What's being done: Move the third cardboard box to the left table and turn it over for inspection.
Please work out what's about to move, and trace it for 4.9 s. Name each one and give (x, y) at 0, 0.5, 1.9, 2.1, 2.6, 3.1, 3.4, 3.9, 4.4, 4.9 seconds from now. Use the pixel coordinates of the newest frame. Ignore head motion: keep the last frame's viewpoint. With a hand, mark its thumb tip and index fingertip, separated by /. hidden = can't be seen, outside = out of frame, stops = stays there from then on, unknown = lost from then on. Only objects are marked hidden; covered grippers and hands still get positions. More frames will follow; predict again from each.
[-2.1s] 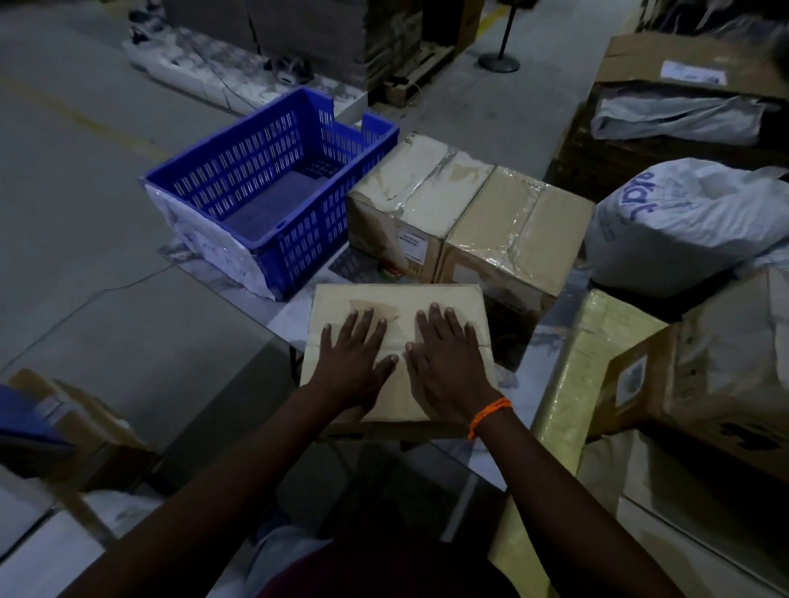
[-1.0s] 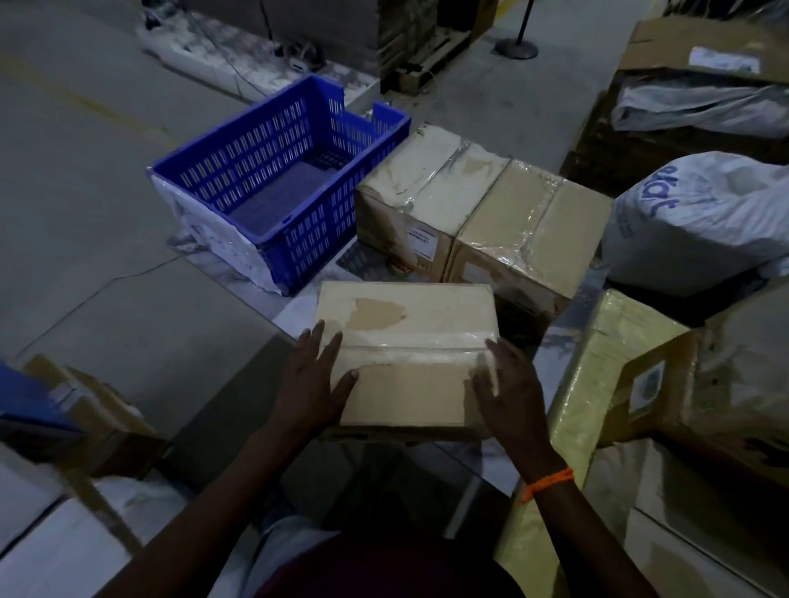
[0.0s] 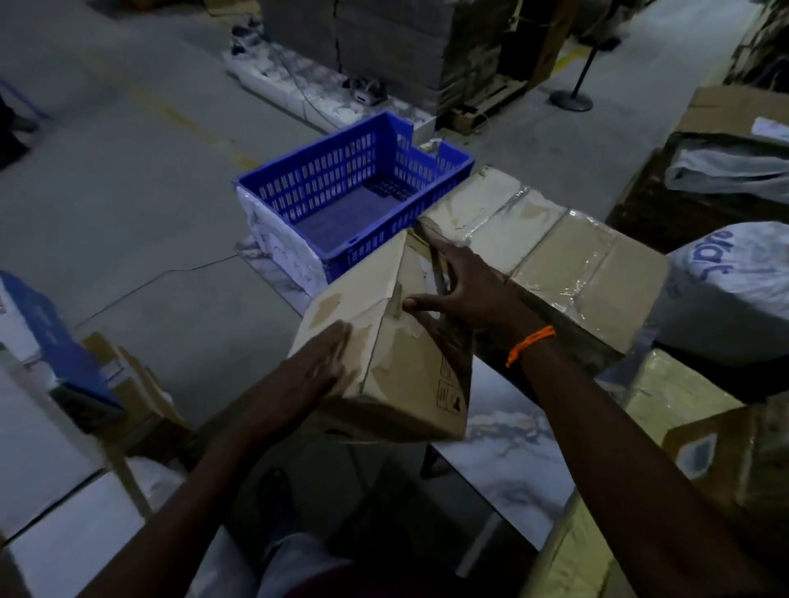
taped cardboard box with barcode label: (388, 339) (445, 347) (499, 358) (499, 358) (499, 358) (466, 357) (440, 359) (432, 384) (432, 381) (439, 366)
left hand: (344, 360)/(345, 323) (354, 353)/(335, 316) (479, 386)/(478, 343) (459, 417)/(459, 367) (464, 379)/(462, 343) (412, 347)/(392, 300) (364, 360)/(351, 338) (351, 402)/(355, 410) (359, 303)/(364, 313) (358, 267)/(382, 283)
right hand: (400, 300)/(427, 236) (506, 305)/(517, 295) (526, 381)/(522, 359) (536, 413)/(532, 385) (557, 377)/(563, 349) (534, 352)/(544, 318) (538, 354)/(525, 349) (536, 417)/(506, 424) (520, 312)/(496, 323) (553, 290)/(509, 298)

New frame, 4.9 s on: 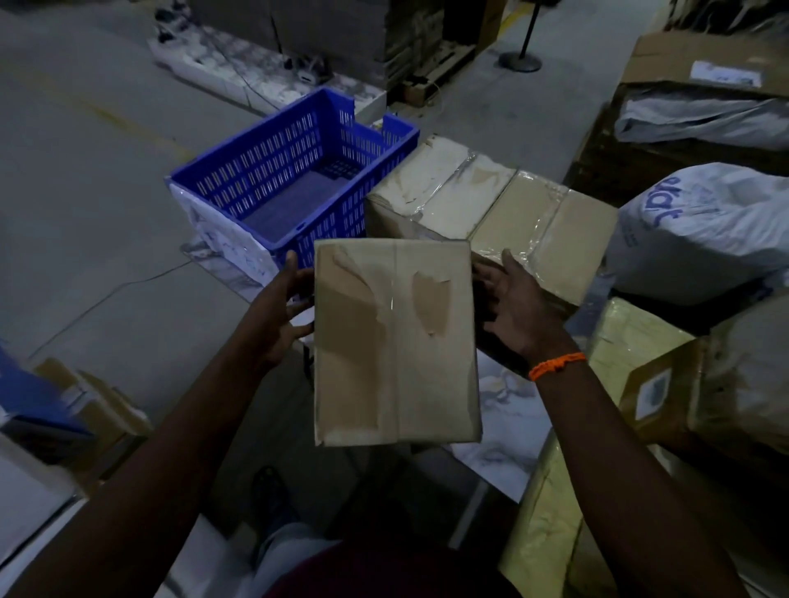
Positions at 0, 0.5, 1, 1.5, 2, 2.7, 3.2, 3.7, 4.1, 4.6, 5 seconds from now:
taped cardboard box with barcode label: (396, 343) (409, 311) (418, 333) (413, 327) (413, 327) (412, 329) (391, 318) (392, 345) (384, 350) (401, 244) (446, 186)
left hand: (297, 252)/(327, 267) (289, 289)/(327, 299) (269, 313)/(320, 325) (412, 331)/(399, 289) (423, 368)/(410, 308) (368, 306)/(345, 270) (332, 338)/(298, 277) (329, 389)/(317, 362) (338, 419)/(315, 368) (326, 321)/(306, 259) (370, 171)/(376, 133)
right hand: (500, 252)/(460, 266) (548, 277)/(500, 287) (550, 304)/(515, 313) (428, 311)/(432, 277) (434, 340)/(433, 313) (473, 301)/(487, 264) (463, 329)/(482, 267) (473, 352)/(467, 339) (446, 402)/(459, 359) (468, 347)/(495, 294) (496, 225)/(525, 205)

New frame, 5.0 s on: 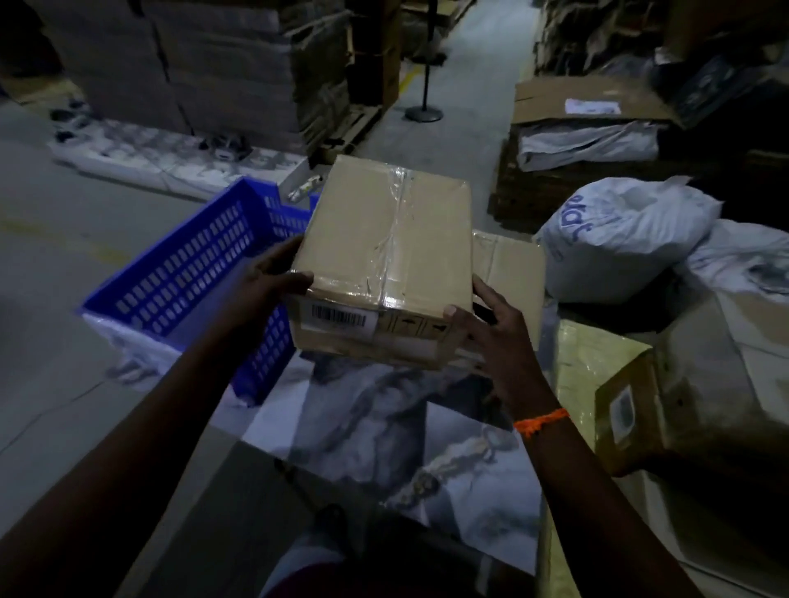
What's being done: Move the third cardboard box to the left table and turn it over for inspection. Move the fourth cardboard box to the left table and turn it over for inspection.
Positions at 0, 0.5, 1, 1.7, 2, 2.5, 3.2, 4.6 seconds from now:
taped cardboard box with barcode label: (385, 259) (389, 228) (381, 220) stops
PICO cardboard box with torn patches: (715, 543) (715, 543) (715, 543) (715, 543) (715, 543) (715, 543) outside (357, 492)
left hand: (306, 277)/(305, 236) (317, 227)/(323, 200) (304, 214)/(310, 187) (349, 236)/(368, 215) (449, 288)/(466, 283) (627, 502)/(644, 501) outside/(685, 594) (267, 597)/(265, 559)
right hand: (444, 306)/(465, 276) (417, 243)/(443, 223) (398, 228)/(426, 212) (403, 250)/(428, 238) (493, 334)/(512, 318) outside/(674, 583) outside (419, 597)/(443, 538)

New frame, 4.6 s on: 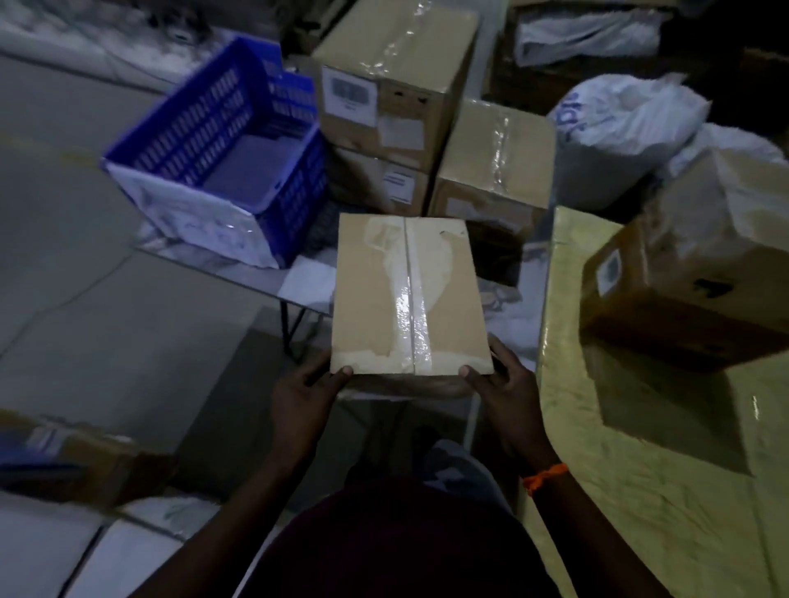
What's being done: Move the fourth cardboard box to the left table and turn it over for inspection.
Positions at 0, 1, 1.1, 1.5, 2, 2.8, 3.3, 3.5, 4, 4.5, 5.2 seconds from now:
PICO cardboard box with torn patches: (409, 302) (391, 317) (391, 318) (410, 263) (429, 260) (423, 260) (407, 278) (411, 296) (406, 313) (402, 317) (400, 271)
left hand: (347, 370)/(340, 347) (356, 237)/(350, 241) (356, 236)/(357, 242) (329, 192)/(352, 195) (361, 255)/(367, 258) (372, 217)/(367, 207) (352, 340)/(336, 294) (344, 358)/(348, 335) (345, 372)/(353, 365) (349, 266)/(339, 264) (323, 226)/(324, 229)
right hand: (463, 371)/(480, 333) (475, 231)/(464, 234) (477, 225)/(460, 234) (525, 189)/(495, 197) (536, 251)/(524, 250) (492, 206)/(486, 197) (510, 245)/(491, 249) (512, 297)/(503, 298) (496, 330)/(494, 327) (463, 248)/(458, 248) (499, 219)/(494, 218)

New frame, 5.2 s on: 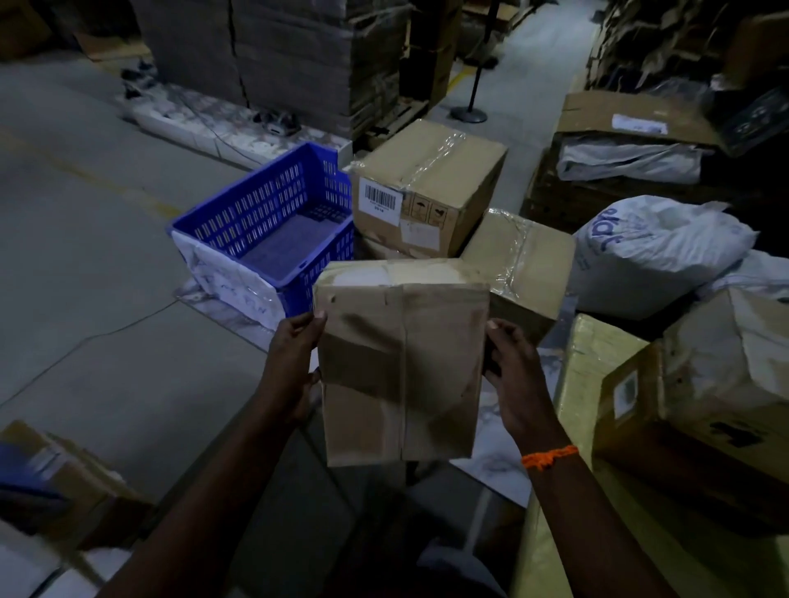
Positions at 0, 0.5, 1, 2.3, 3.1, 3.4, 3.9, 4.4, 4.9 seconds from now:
PICO cardboard box with torn patches: (401, 358) (458, 377) (484, 361) (431, 366) (431, 359) (425, 361) (421, 417) (420, 420) (424, 402)
left hand: (319, 311)/(322, 313) (380, 335)/(382, 344) (401, 347)/(397, 337) (351, 370)/(342, 361) (353, 304)/(350, 309) (329, 315)/(334, 322) (315, 419)/(338, 417) (326, 406)/(335, 409) (348, 342)/(352, 339)
right hand: (488, 328)/(483, 326) (563, 399)/(547, 387) (598, 392)/(576, 372) (523, 393)/(513, 385) (536, 308)/(505, 322) (544, 322)/(515, 324) (553, 433)/(515, 430) (520, 413)/(507, 415) (509, 347)/(499, 348)

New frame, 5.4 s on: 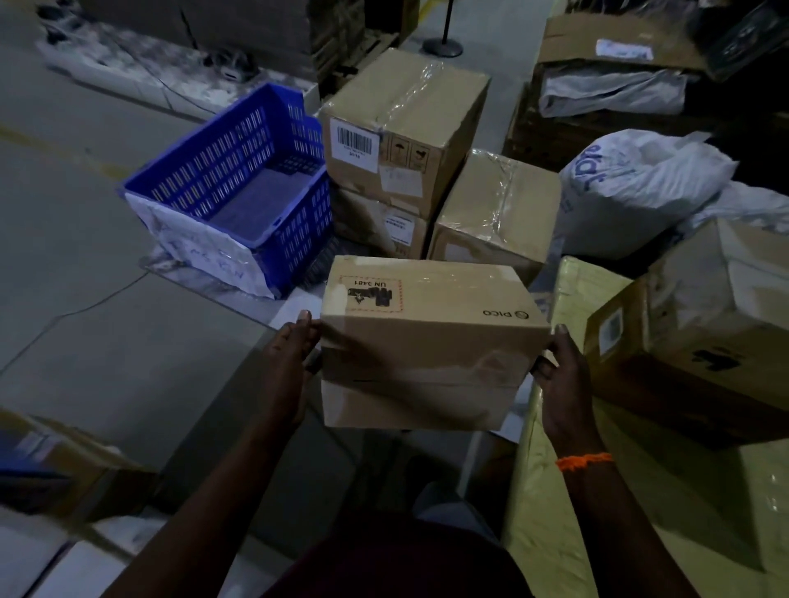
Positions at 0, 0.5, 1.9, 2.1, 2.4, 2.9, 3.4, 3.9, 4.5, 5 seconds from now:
PICO cardboard box with torn patches: (429, 342) (431, 372) (453, 331) (453, 331) (453, 331) (451, 333) (428, 311) (428, 342) (430, 334) (430, 334)
left hand: (305, 317)/(324, 319) (337, 375)/(331, 356) (450, 357)/(439, 311) (427, 385)/(419, 332) (420, 391)/(415, 337) (383, 308)/(373, 282) (369, 288)/(335, 257) (364, 356)/(339, 329) (417, 335)/(403, 292) (429, 327)/(411, 291)
right hand: (557, 329)/(533, 333) (536, 390)/(533, 376) (471, 340)/(473, 311) (478, 368)/(480, 332) (477, 374)/(479, 337) (521, 305)/(524, 300) (534, 276)/(526, 290) (514, 350)/(523, 339) (456, 331)/(474, 303) (444, 316)/(456, 291)

